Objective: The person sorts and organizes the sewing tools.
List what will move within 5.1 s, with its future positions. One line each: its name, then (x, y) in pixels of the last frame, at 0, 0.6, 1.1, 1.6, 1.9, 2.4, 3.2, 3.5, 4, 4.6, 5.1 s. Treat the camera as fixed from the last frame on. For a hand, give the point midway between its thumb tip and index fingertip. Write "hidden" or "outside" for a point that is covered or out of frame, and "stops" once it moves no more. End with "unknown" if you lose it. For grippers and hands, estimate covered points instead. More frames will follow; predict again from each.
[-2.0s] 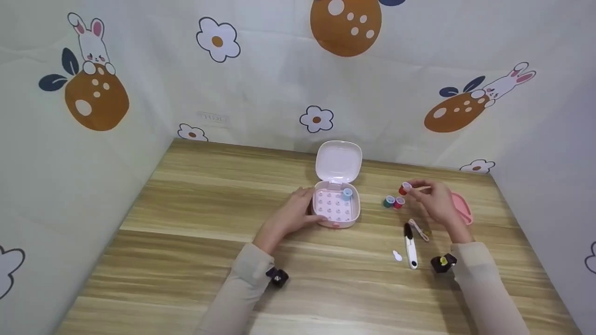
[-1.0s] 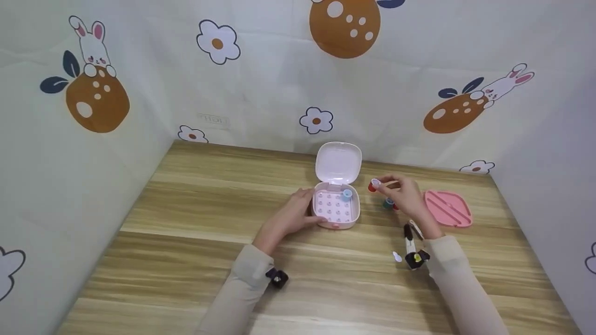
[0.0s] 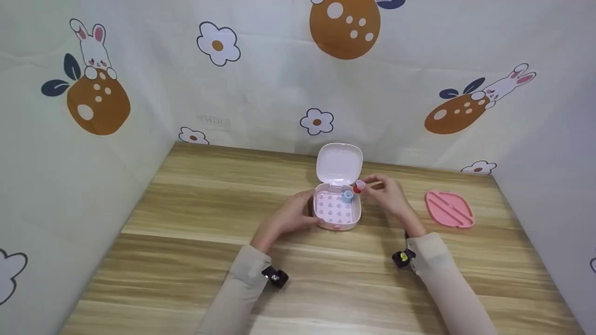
red thread spool: (359, 187) (350, 187) (345, 188) (342, 189) (340, 190) (338, 193) stops
right hand: (358, 188) (350, 187) (344, 187) (342, 189) (340, 190) (339, 193) (339, 195) (339, 195) (341, 194) (348, 193) (359, 195)

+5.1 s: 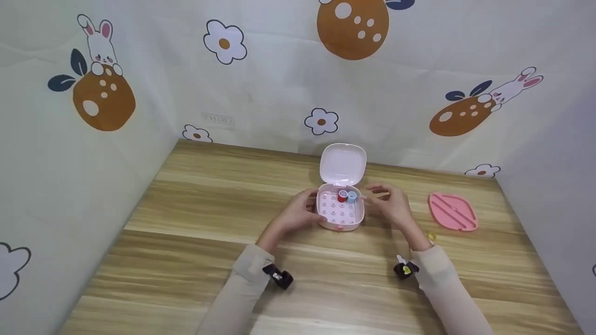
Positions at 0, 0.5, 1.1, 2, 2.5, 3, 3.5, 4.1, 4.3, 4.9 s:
right hand: (362, 195) (374, 196) (387, 195) (402, 198) (402, 203) (402, 206) (404, 208) (403, 208) (405, 208) (405, 201)

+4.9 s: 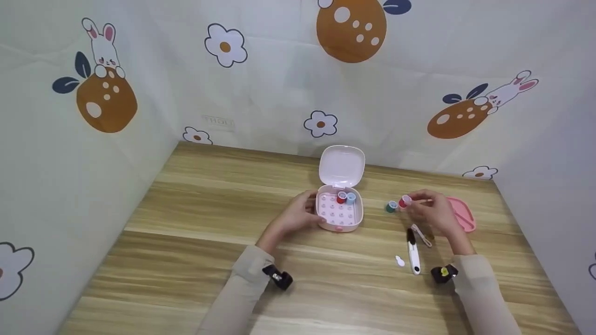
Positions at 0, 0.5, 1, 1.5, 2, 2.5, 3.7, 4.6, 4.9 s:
pink thread spool: (405, 201) (399, 197) (390, 194) (380, 193) (372, 191) (364, 190) (343, 190) (337, 190) (335, 191)
right hand: (404, 202) (399, 198) (390, 194) (380, 193) (371, 192) (365, 191) (345, 190) (337, 192) (335, 192)

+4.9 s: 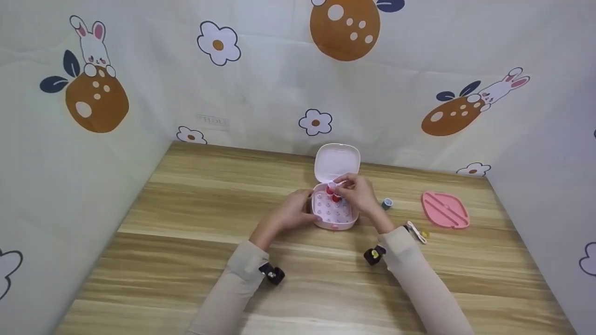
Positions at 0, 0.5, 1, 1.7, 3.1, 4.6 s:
right hand: (331, 190) (328, 191) (328, 193) (327, 196) (341, 193) (371, 195)

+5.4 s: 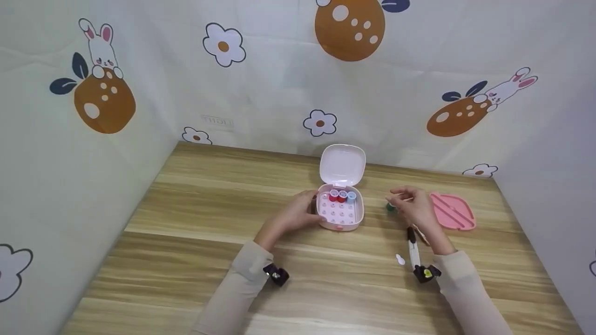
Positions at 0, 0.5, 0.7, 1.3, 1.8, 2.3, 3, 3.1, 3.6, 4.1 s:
green thread spool: (391, 207) (391, 207) (391, 207) (391, 206) (391, 205) (392, 204) (390, 199) (390, 198) (384, 193) (371, 190)
right hand: (387, 198) (391, 200) (392, 202) (390, 204) (391, 207) (391, 206) (391, 201) (390, 200) (382, 193) (371, 190)

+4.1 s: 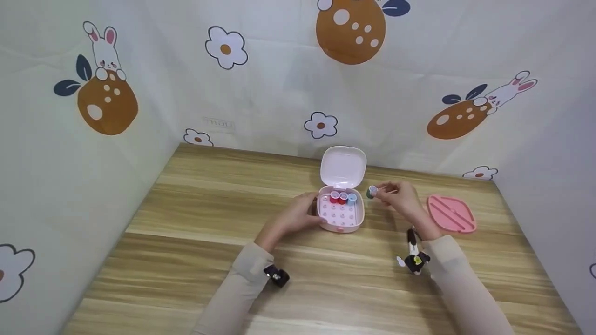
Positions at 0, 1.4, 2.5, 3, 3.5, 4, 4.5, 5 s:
green thread spool: (372, 192) (347, 190) (333, 191) (329, 192) (326, 192) stops
right hand: (371, 192) (347, 192) (334, 193) (328, 193) (325, 194) stops

